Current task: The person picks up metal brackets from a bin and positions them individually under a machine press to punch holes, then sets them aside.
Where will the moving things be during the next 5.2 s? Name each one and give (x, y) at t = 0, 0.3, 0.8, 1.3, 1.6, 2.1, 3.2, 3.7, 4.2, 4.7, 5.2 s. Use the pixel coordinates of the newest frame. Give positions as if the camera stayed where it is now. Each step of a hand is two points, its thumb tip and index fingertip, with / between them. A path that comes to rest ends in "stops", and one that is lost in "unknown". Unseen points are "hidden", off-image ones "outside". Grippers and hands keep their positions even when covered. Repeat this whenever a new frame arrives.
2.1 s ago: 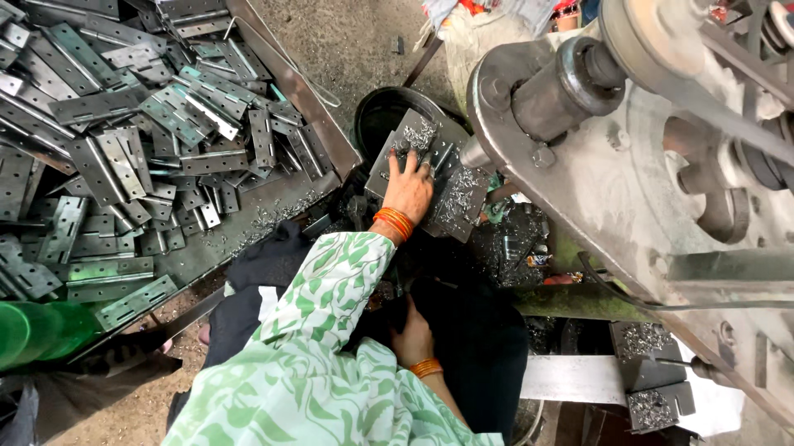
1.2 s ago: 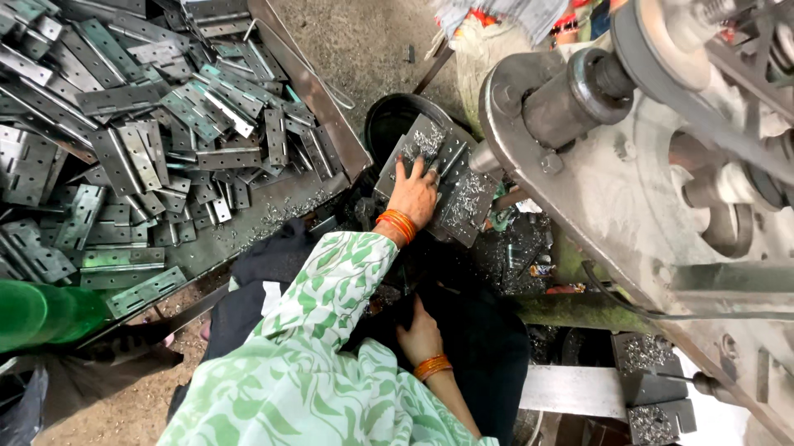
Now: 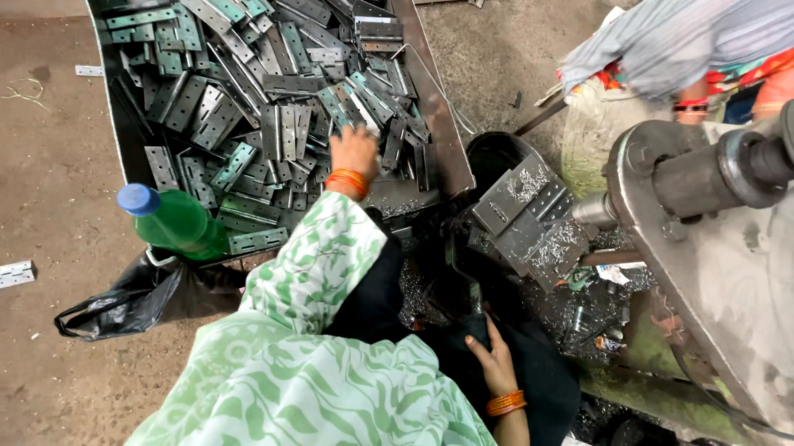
steel hinge with holes: (545, 208) (545, 208) (545, 208) (545, 208) (545, 208) (547, 198) (549, 190) hidden hidden hidden hidden
steel hinge with holes: (300, 130) (298, 122) (357, 150) (529, 229) (528, 235) (525, 225) (526, 218) (540, 209) stops
bent metal lever with dark grip: (474, 297) (473, 296) (471, 297) (467, 297) (469, 301) (467, 306) (465, 307) (460, 311) (460, 306) (462, 310) (469, 300)
left hand: (372, 160)/(371, 139) (299, 156)/(294, 136) (361, 157)/(356, 132) (486, 243)/(494, 230) (493, 255)/(497, 240) (503, 250)/(503, 238) (506, 235)/(506, 226) (509, 238)/(513, 226) (515, 229)/(517, 215) (515, 230)/(517, 219) (511, 232)/(512, 222)
right hand: (468, 339)/(479, 313) (468, 338)/(480, 315) (465, 337)/(477, 313) (458, 338)/(475, 315) (455, 341)/(478, 316) (448, 342)/(475, 317) (448, 340)/(474, 318) (438, 342)/(468, 319) (443, 340)/(465, 320) (438, 344)/(465, 319) (452, 338)/(478, 316)

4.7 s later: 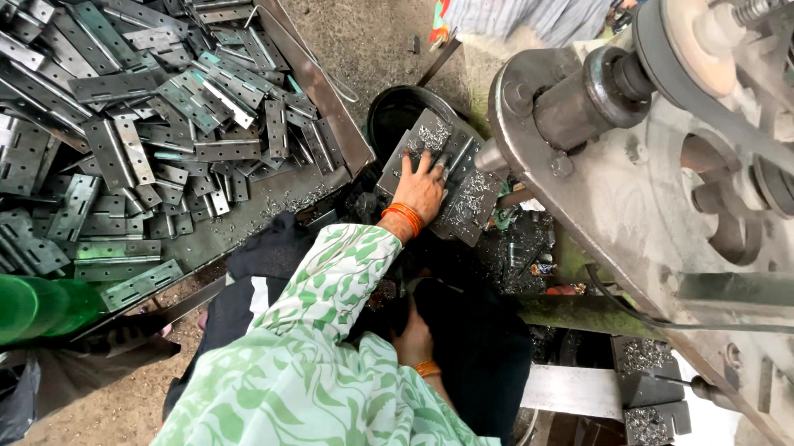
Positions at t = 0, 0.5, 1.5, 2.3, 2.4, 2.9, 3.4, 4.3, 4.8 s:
steel hinge with holes: (454, 161) (452, 166) (436, 221) (437, 202) (436, 199) (438, 188) (442, 183) (446, 172) (449, 161)
left hand: (436, 191)/(437, 178) (433, 194)/(432, 183) (426, 230)/(429, 215) (422, 229)/(421, 210) (424, 225)/(420, 211) (424, 214)/(426, 201) (427, 207)/(428, 197) (429, 195)/(429, 186) (433, 192)/(434, 174)
right hand: (387, 324)/(408, 291) (399, 315)/(421, 286) (438, 281)/(459, 254) (432, 246)/(438, 222) (427, 273)/(437, 247) (381, 332)/(406, 298) (403, 323)/(419, 289) (379, 325)/(401, 295) (387, 321)/(408, 292)

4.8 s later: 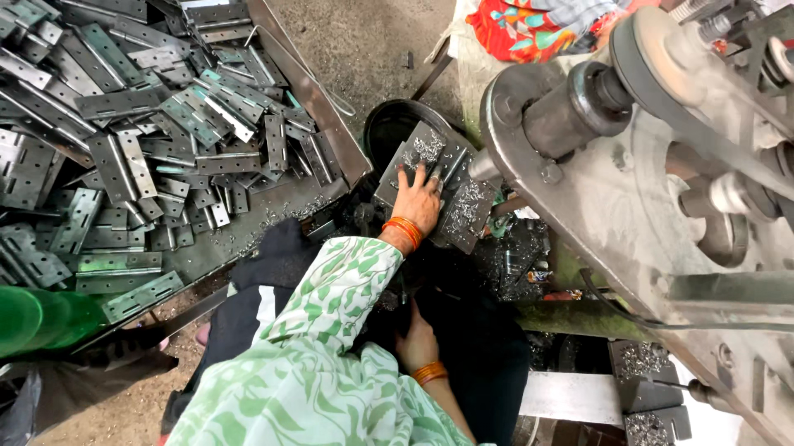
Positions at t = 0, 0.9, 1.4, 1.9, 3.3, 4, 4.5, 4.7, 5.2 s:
steel hinge with holes: (450, 170) (453, 172) (453, 172) (453, 172) (459, 152) (464, 138) hidden hidden hidden
steel hinge with holes: (123, 165) (123, 165) (154, 158) (361, 191) (438, 192) (446, 175) (452, 175) stops
bent metal lever with dark grip: (404, 289) (410, 271) (410, 271) (405, 276) (400, 292) (403, 286) (401, 293) (408, 282) (400, 299)
left hand: (435, 200)/(436, 183) (206, 160)/(175, 136) (164, 176)/(120, 155) (341, 186)/(344, 140) (427, 219)/(425, 208) (433, 205)/(432, 195) stops
right hand: (392, 327)/(412, 298) (421, 319)/(427, 284) (420, 320)/(423, 283) (411, 325)/(417, 286) (387, 331)/(410, 296) (392, 321)/(412, 291) (386, 323)/(407, 292) (393, 321)/(414, 288) (381, 328)/(404, 300)

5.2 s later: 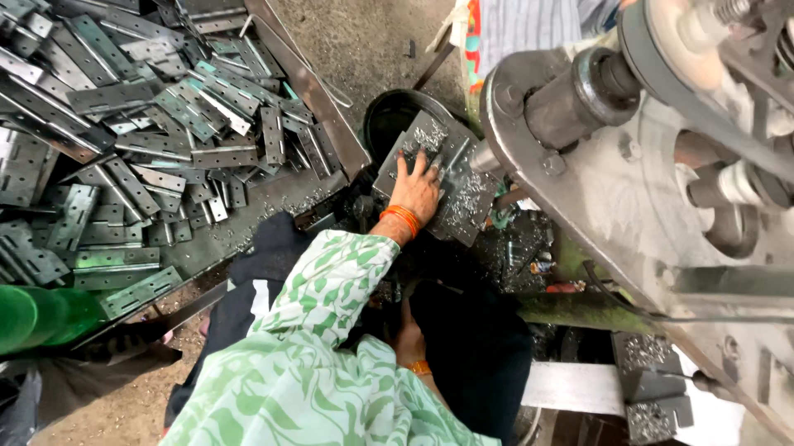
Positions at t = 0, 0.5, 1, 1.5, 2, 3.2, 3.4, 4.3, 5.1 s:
steel hinge with holes: (452, 161) (433, 190) (429, 201) (468, 203) (433, 186) (439, 171) (443, 169) (447, 159) (454, 165)
bent metal lever with dark grip: (397, 290) (407, 272) (409, 269) hidden hidden (395, 284) (404, 280) (398, 286) (401, 292)
left hand: (430, 189)/(430, 175) (415, 220)/(413, 210) (415, 226)/(421, 209) (433, 197)/(433, 182) (416, 213)/(419, 199) (425, 194)/(428, 181) (427, 191)/(428, 179) (430, 185)/(430, 177) (433, 192)/(432, 179)
right hand: (379, 319)/(401, 290) (403, 309)/(423, 276) (404, 302)/(425, 273) (479, 224)/(488, 216) (459, 219)/(453, 202) (384, 331)/(408, 296) (399, 327)/(419, 291) (386, 333)/(410, 295) (386, 338)/(409, 300)

